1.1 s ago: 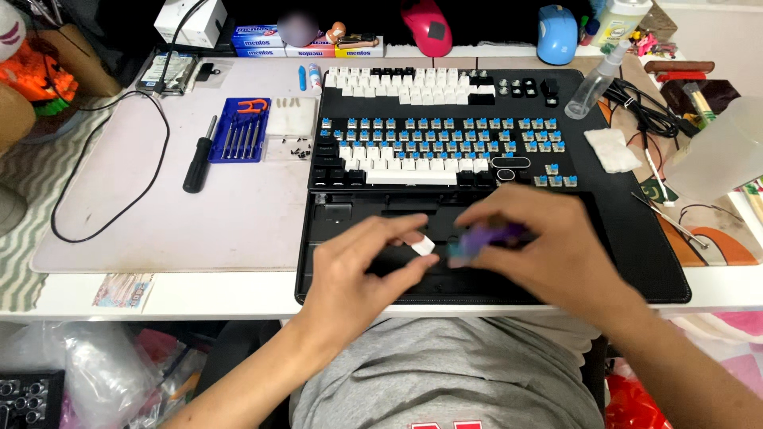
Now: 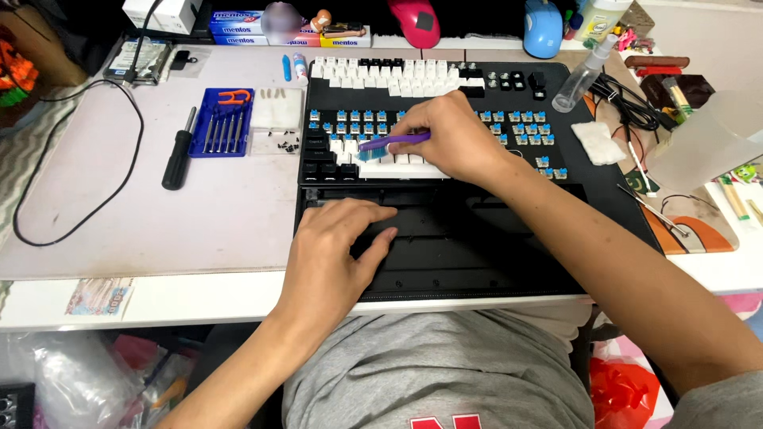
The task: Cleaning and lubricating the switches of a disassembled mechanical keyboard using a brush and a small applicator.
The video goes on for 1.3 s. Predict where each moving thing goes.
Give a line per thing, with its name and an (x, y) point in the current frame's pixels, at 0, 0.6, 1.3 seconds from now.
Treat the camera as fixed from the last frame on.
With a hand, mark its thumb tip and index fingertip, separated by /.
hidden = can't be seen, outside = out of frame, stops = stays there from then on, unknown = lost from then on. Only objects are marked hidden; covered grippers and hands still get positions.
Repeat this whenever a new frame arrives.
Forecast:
purple toothbrush with blue bristles: (393, 142) (400, 169) (379, 99)
left hand: (389, 233)/(395, 214) (391, 238)/(396, 227) (398, 244)/(401, 235)
right hand: (395, 151)/(387, 144) (391, 147)/(404, 162) (398, 102)/(400, 97)

